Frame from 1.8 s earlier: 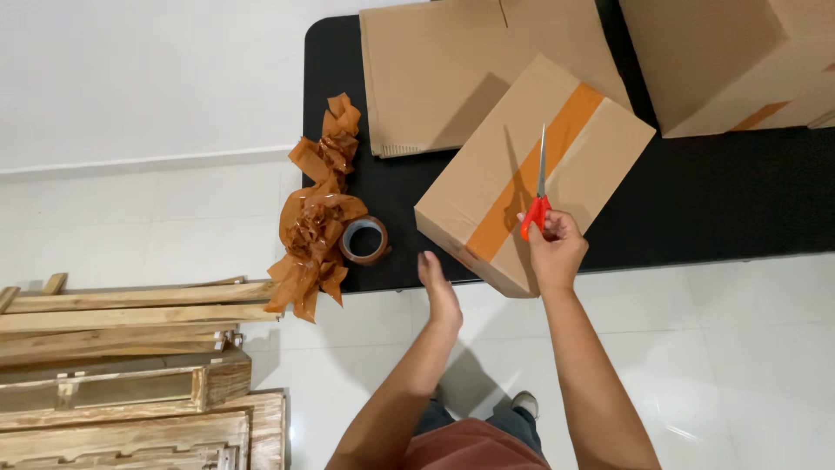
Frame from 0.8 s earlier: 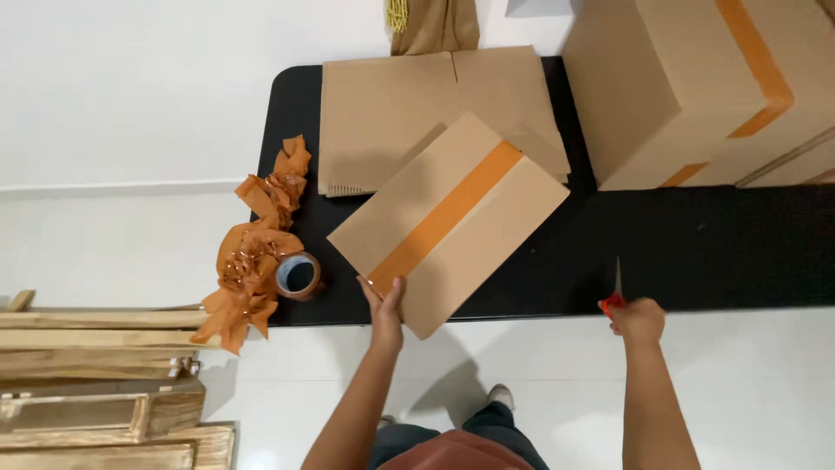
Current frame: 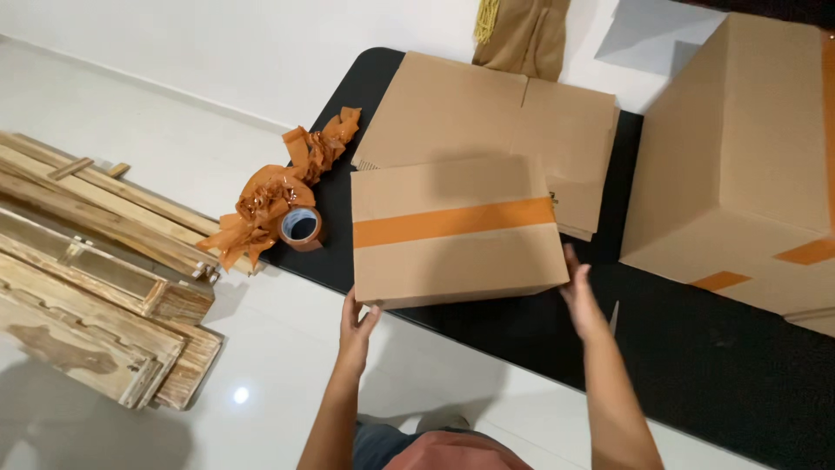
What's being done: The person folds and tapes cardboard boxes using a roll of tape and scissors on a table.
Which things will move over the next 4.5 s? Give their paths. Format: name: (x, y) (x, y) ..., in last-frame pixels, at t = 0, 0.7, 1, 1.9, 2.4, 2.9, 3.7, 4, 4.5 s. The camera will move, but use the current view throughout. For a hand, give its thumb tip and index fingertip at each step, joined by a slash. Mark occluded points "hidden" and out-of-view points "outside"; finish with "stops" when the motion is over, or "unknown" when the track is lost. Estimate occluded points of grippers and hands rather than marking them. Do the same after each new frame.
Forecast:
taped cardboard box: (457, 231) (778, 78) outside (825, 111) stops
cardboard box with torn flap: (489, 128) (489, 128) (489, 128) (489, 128) (490, 138) (495, 136) (522, 113) (523, 125) (530, 115)
left hand: (374, 299)/(359, 281) (596, 43)/outside outside (500, 220)/(496, 213) (507, 202)/(494, 194) (511, 173)/(497, 173) (434, 75)/(415, 79) (406, 155)/(396, 110) (419, 105)/(418, 86)
right hand: (589, 259)/(567, 254) (689, 284)/(821, 254) (716, 244)/(833, 210) (625, 272)/(633, 260) (581, 229)/(590, 224) (580, 225)/(597, 209) (615, 167)/(630, 156) (646, 167)/(664, 171) (668, 161)/(645, 127)

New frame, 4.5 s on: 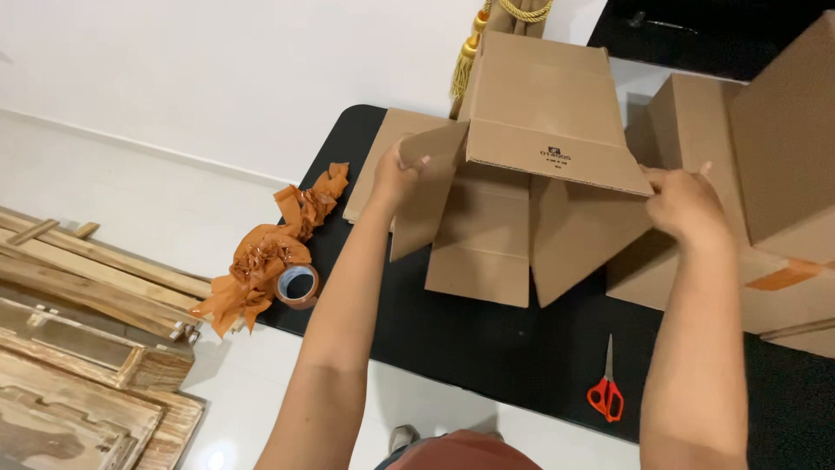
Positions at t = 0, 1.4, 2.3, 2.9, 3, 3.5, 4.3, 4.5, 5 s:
cardboard box with torn flap: (528, 163) (517, 156) (530, 126) (520, 116) (518, 115) (508, 116) (520, 229) (517, 230) (508, 232)
left hand: (427, 158)/(424, 141) (428, 207)/(445, 148) (495, 229)/(474, 173) (523, 169)/(499, 139) (517, 158)/(499, 120) (484, 157)/(461, 121) (419, 234)/(399, 244) (414, 235)/(397, 248) (325, 303)/(308, 282)
right hand: (658, 201)/(632, 171) (488, 283)/(497, 298) (588, 254)/(593, 252) (547, 193)/(551, 167) (548, 184)/(576, 156) (526, 167)/(583, 141) (465, 184)/(475, 158) (458, 216)/(470, 178) (458, 219)/(462, 183)

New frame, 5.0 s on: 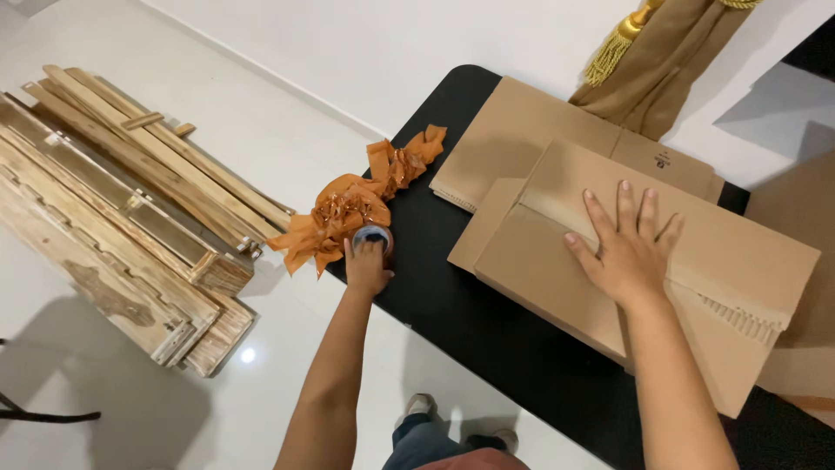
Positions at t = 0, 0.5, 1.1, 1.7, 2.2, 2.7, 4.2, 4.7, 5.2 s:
cardboard box with torn flap: (637, 272) (637, 276) (673, 291) (653, 326) (656, 360) (603, 337) (635, 342) (642, 320) (600, 312)
roll of brown tape: (372, 243) (414, 258) (529, 184) (565, 162) (691, 162) (705, 222) (600, 212) (505, 225) (530, 241)
left hand: (392, 271)/(381, 246) (409, 262)/(412, 257) (549, 217)/(535, 202) (569, 171)/(560, 160) (690, 199)/(688, 175) (689, 252)/(698, 233) (603, 245)/(593, 227) (486, 234)/(490, 225) (512, 253)/(515, 242)
right hand: (572, 235)/(589, 194) (573, 242)/(591, 198) (658, 227)/(721, 206) (762, 286)/(757, 286) outside/(777, 454) outside/(697, 462) (733, 300)/(780, 269) (670, 257)/(694, 228) (601, 237)/(603, 233)

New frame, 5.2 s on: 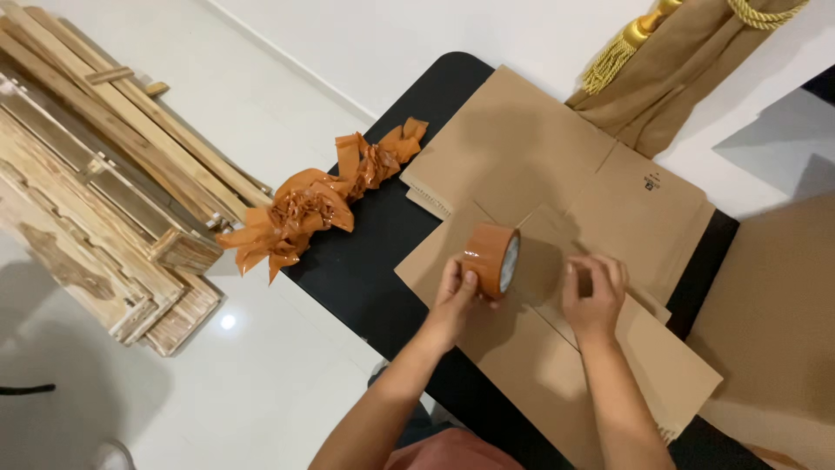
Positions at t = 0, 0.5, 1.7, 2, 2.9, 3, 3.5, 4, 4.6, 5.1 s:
roll of brown tape: (491, 260) (516, 252) (520, 247) (520, 249) (520, 239) (523, 240) (522, 262) (500, 271) (503, 294) (515, 300)
left hand: (471, 270)/(476, 257) (507, 272)/(491, 248) (532, 235)/(540, 222) (537, 232)/(544, 218) (511, 222)/(513, 214) (520, 225)/(516, 217) (496, 223)/(490, 223) (464, 243)/(462, 246) (433, 237)/(436, 240) (466, 264)/(468, 269)
right hand: (566, 262)/(569, 257) (506, 288)/(514, 285) (516, 258)/(513, 255) (520, 257)/(514, 257) (514, 254)/(512, 253) (515, 254)/(513, 254) (540, 260)/(544, 277) (495, 269)/(514, 282) (483, 266)/(507, 289) (462, 253)/(503, 276)

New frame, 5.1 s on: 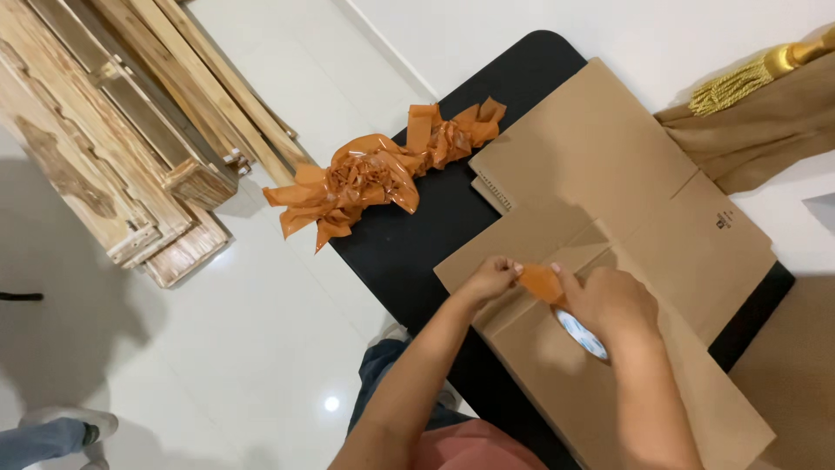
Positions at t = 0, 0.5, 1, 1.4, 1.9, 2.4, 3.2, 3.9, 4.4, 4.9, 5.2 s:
cardboard box with torn flap: (607, 366) (607, 366) (607, 366) (607, 366) (607, 366) (607, 366) (607, 366) (607, 366) (607, 366) (625, 362) (611, 338)
roll of brown tape: (583, 322) (589, 330) (581, 322) (590, 322) (632, 348) (680, 406) outside outside outside outside (648, 465)
left hand: (521, 267)/(521, 272) (535, 290)/(532, 294) (517, 292)/(508, 278) (551, 350)/(563, 288) (552, 332)/(564, 279) (546, 323)/(554, 270) (630, 329)/(637, 287) (626, 334)/(644, 294) (642, 345)/(657, 300) outside/(773, 455) (671, 449)/(718, 417)
right hand: (560, 272)/(591, 302) (559, 260)/(589, 310) (563, 260)/(586, 312) (567, 264)/(587, 297) (630, 343)/(638, 353) (681, 445)/(696, 403) outside/(774, 459) outside outside/(735, 463) outside/(701, 456) outside/(671, 459)

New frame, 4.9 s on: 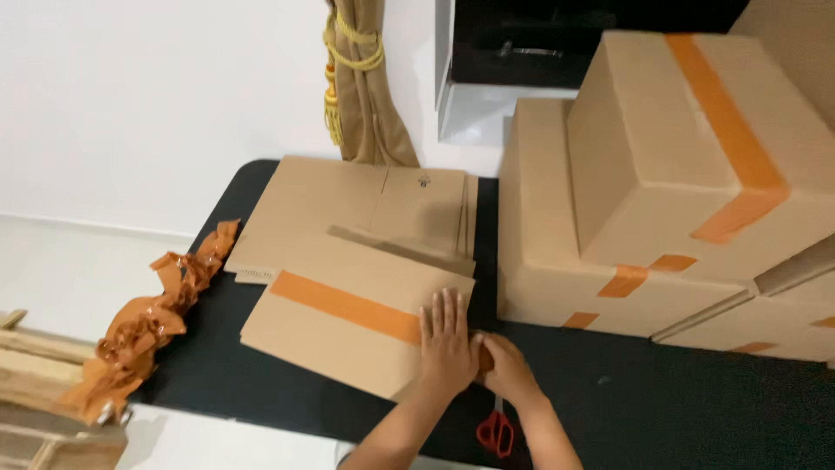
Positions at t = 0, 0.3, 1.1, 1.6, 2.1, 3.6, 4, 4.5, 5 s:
red-handled scissors: (497, 418) (497, 418) (497, 418) (497, 418) (497, 418) (454, 318) (434, 312) (425, 312) (467, 324)
cardboard box with torn flap: (361, 313) (343, 307) (315, 302) stops
roll of brown tape: (483, 356) (455, 370) (411, 364) (413, 364) (415, 365) (423, 368) (424, 364) (421, 364) (444, 384)
left hand: (480, 332)/(458, 293) (436, 344)/(432, 298) (397, 349)/(365, 299) (410, 390)/(391, 378) (405, 352)/(388, 352) (405, 355)/(406, 357) (406, 348)/(408, 350) (404, 345)/(404, 347) (475, 385)/(460, 367)
right hand: (468, 367)/(470, 333) (455, 389)/(465, 352) (404, 381)/(415, 354) (407, 384)/(418, 335) (464, 385)/(475, 382) (478, 324)/(458, 298) (455, 325)/(437, 300) (444, 318)/(429, 300) (487, 339)/(487, 326)

